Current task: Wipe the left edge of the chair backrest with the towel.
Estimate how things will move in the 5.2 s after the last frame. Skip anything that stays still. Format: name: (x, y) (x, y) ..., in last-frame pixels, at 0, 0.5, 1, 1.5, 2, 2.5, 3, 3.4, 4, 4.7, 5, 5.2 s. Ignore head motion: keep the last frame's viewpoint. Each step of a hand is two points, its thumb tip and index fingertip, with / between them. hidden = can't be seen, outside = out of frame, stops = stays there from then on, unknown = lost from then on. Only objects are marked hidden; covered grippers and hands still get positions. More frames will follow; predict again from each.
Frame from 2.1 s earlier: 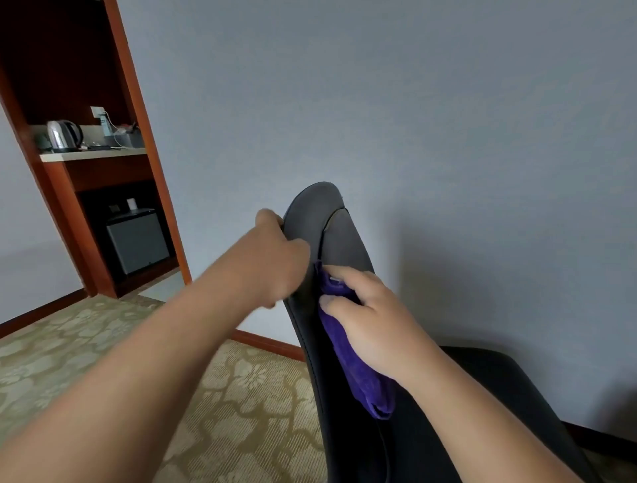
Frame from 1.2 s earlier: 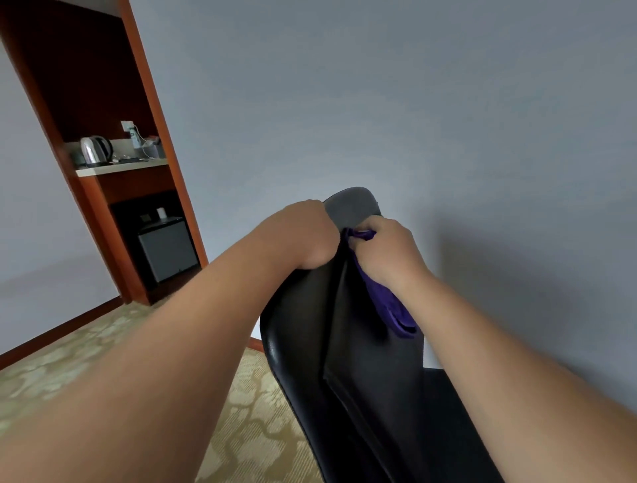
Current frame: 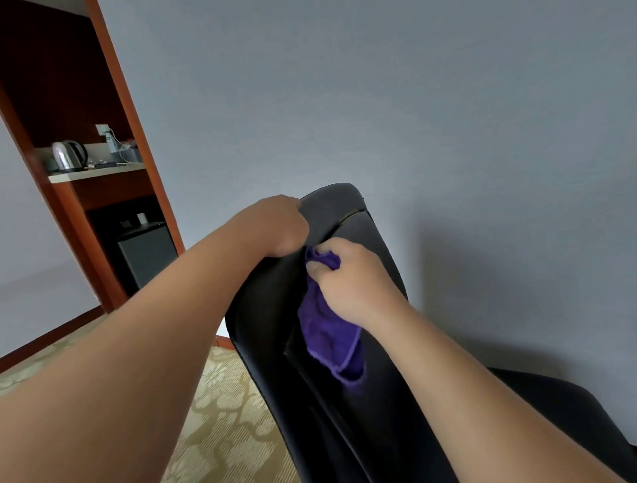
purple towel: (328, 324) (346, 259) (348, 261) (338, 294) (360, 241) (348, 266) (358, 253) (373, 235) (348, 259) (370, 238) (373, 235) (356, 250)
left hand: (290, 218)/(297, 216) (291, 216)/(299, 208) (291, 220)/(303, 215) (296, 215)/(297, 216) (293, 217)/(301, 226) (298, 211)/(308, 209) (301, 209)/(311, 204) (299, 208)/(310, 206) (294, 213)/(303, 217) (297, 208)/(301, 212) (290, 215)/(302, 220) (287, 216)/(300, 220)
right hand: (311, 257)/(310, 249) (344, 217)/(339, 223) (348, 220)/(344, 226) (331, 233)/(326, 231) (361, 210)/(359, 215) (344, 215)/(338, 217) (351, 209)/(349, 217) (372, 206)/(371, 212) (348, 211)/(347, 223) (367, 205)/(368, 208) (371, 206)/(369, 209) (354, 210)/(349, 217)

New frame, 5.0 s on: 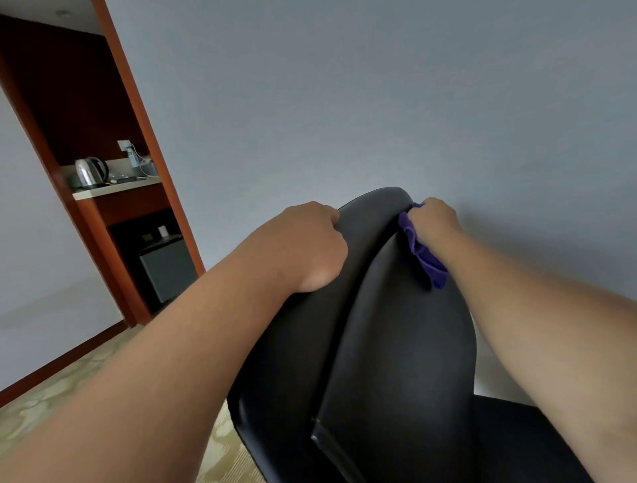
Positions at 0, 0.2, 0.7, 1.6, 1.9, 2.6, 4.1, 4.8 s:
purple towel: (422, 252) (404, 274) outside hidden hidden (365, 314) (440, 217) (468, 277)
left hand: (323, 236)/(338, 241) (319, 237)/(335, 241) (316, 248)/(332, 252) (329, 282)/(333, 281) (301, 266)/(360, 323) (409, 299)/(395, 340) (367, 254)/(338, 227) (373, 255)/(342, 192)
right hand: (418, 215)/(416, 220) (401, 222)/(394, 232) (339, 379)/(333, 363) unknown

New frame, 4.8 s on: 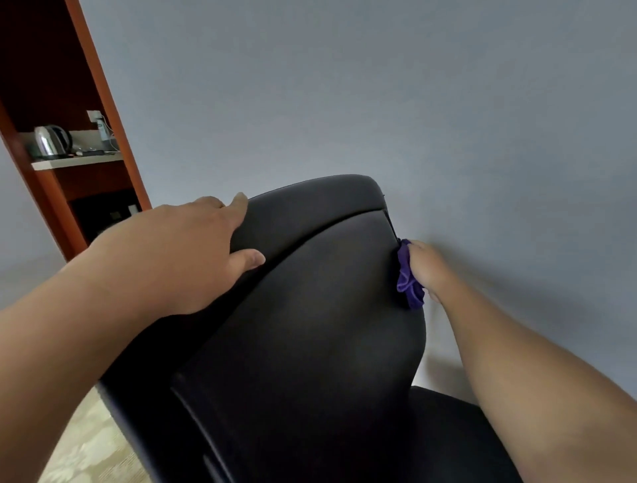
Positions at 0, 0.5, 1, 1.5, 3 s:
purple towel: (407, 276) (419, 321) (378, 480) (419, 465) outside
left hand: (272, 245)/(254, 178) (273, 247)/(252, 182) (263, 252)/(235, 195) (358, 336)/(349, 274) outside
right hand: (412, 259)/(396, 261) (432, 314)/(422, 299) (389, 463)/(374, 455) (420, 422)/(412, 399) outside

